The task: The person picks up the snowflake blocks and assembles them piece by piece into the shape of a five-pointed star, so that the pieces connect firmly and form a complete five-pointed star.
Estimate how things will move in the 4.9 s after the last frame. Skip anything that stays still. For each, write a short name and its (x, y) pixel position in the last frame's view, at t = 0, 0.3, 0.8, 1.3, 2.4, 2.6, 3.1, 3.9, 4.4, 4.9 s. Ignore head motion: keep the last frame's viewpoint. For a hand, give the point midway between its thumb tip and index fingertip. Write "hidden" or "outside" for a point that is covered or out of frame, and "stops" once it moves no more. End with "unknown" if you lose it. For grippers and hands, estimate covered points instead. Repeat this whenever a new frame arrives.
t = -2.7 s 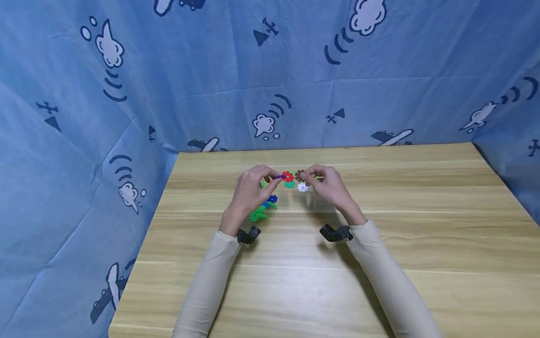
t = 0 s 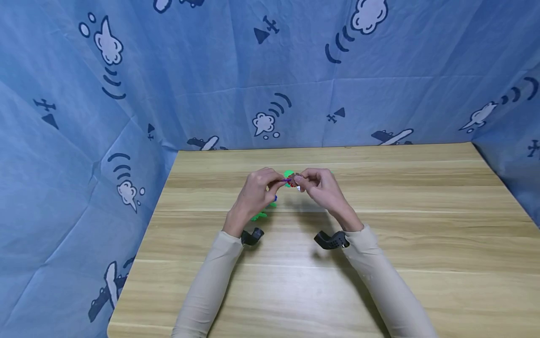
red and purple snowflake block assembly: (288, 181) (287, 182) (287, 180) (286, 178) (280, 183) stops
white snowflake block: (300, 189) (300, 189) (300, 189) (300, 189) (300, 189) (300, 189) (301, 186) (307, 192) (310, 182) (304, 179)
right hand: (304, 181) (302, 183) (301, 183) (306, 177) (303, 182) (306, 179) (312, 184) (316, 193) (320, 186) (312, 182)

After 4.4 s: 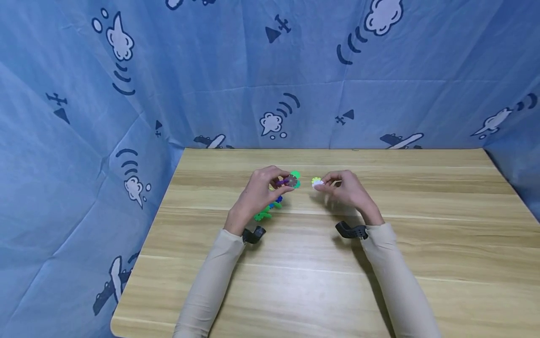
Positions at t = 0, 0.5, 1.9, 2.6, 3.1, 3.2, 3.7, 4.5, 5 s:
red and purple snowflake block assembly: (284, 182) (284, 182) (285, 179) (281, 179) (282, 177) (282, 177) (286, 180) (279, 186) (270, 182)
white snowflake block: (317, 184) (311, 180) (306, 179) (301, 178) (301, 177) (301, 175) (301, 175) (286, 176) (276, 170)
left hand: (301, 183) (303, 183) (305, 183) (302, 182) (302, 181) (302, 180) (302, 178) (292, 178) (282, 172)
right hand: (327, 188) (320, 184) (314, 181) (309, 181) (310, 179) (311, 179) (311, 180) (304, 188) (291, 195)

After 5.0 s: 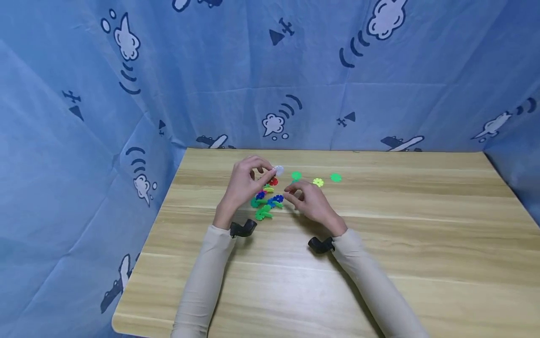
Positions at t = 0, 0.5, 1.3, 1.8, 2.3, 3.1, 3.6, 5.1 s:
red and purple snowflake block assembly: (273, 182) (274, 184) (278, 187) (280, 190) (284, 196) (289, 198) (286, 194) (277, 190)
white snowflake block: (278, 170) (280, 171) (285, 175) (287, 179) (293, 185) (295, 188) (295, 185) (291, 183)
blue and green snowflake block cluster: (275, 201) (276, 200) (295, 191) (302, 177) (304, 177) (302, 175) (306, 173) (302, 175)
left hand: (285, 173) (286, 173) (291, 177) (295, 181) (299, 186) (303, 189) (304, 185) (300, 183)
right hand: (293, 195) (287, 202) (300, 195) (311, 176) (315, 170) stops

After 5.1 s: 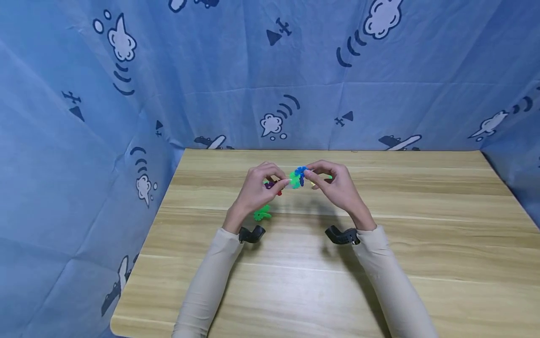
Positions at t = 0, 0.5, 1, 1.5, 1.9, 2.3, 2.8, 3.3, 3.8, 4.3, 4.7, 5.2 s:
red and purple snowflake block assembly: (275, 190) (280, 191) (284, 198) (277, 194) (278, 197) (278, 196) (278, 195) (280, 195) (287, 194) (292, 195) stops
blue and green snowflake block cluster: (300, 175) (301, 174) (297, 178) (285, 171) (289, 173) (288, 170) (288, 170) (284, 168) (286, 170) (288, 173) stops
yellow snowflake block: (316, 182) (316, 182) (316, 182) (316, 182) (317, 181) (317, 180) (319, 183) (314, 175) (308, 175) (306, 176) stops
right hand: (313, 173) (315, 173) (311, 175) (324, 176) (327, 179) (325, 182) (328, 186) (323, 179) (316, 178) stops

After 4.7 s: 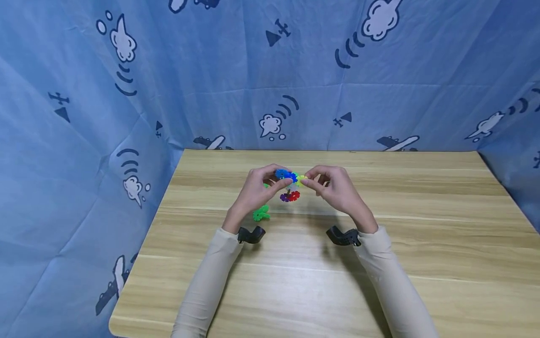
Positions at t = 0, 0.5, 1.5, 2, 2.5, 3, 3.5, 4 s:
red and purple snowflake block assembly: (290, 196) (291, 196) (291, 194) (291, 193) (292, 193) (293, 191) (292, 197) (274, 188)
white snowflake block: (293, 188) (293, 186) (292, 185) (292, 185) (293, 184) (293, 181) (290, 189) (270, 180)
blue and green snowflake block cluster: (285, 176) (283, 176) (281, 175) (281, 175) (281, 175) (281, 171) (270, 182) (249, 175)
yellow snowflake block: (301, 179) (300, 178) (297, 175) (296, 175) (296, 175) (298, 171) (291, 179) (269, 170)
left hand: (300, 178) (298, 178) (296, 177) (297, 178) (297, 177) (296, 173) (298, 178) (276, 168)
right hand: (312, 182) (310, 181) (306, 179) stops

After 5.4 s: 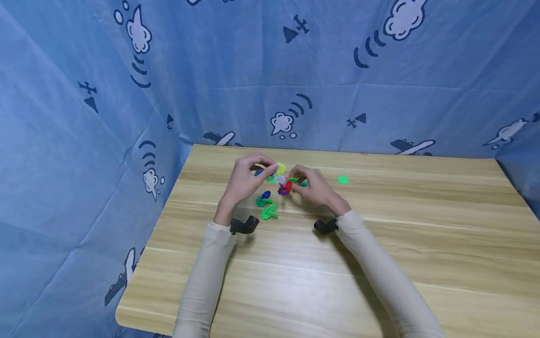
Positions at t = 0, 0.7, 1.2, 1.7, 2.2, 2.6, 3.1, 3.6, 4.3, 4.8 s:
red and purple snowflake block assembly: (285, 189) (292, 193) (297, 198) (300, 200) (302, 202) (304, 203) (305, 204) (307, 206) (301, 203) (297, 200)
white snowflake block: (282, 180) (289, 185) (294, 189) (297, 192) (299, 193) (302, 194) (303, 195) (305, 197) (299, 194) (295, 192)
blue and green snowflake block cluster: (260, 173) (267, 176) (274, 181) (277, 183) (279, 183) stops
yellow snowflake block: (280, 169) (288, 173) (294, 178) (298, 180) (301, 182) stops
pink and yellow snowflake block cluster: hidden (307, 175) (324, 173) (329, 174) (323, 173) (320, 174) (319, 174) (317, 174) stops
left hand: (287, 167) (295, 172) (302, 177) (305, 179) (308, 181) stops
right hand: (298, 182) (315, 175) (330, 174) (339, 167) (332, 168) (329, 169) (326, 170) (322, 177) (320, 179) (318, 180)

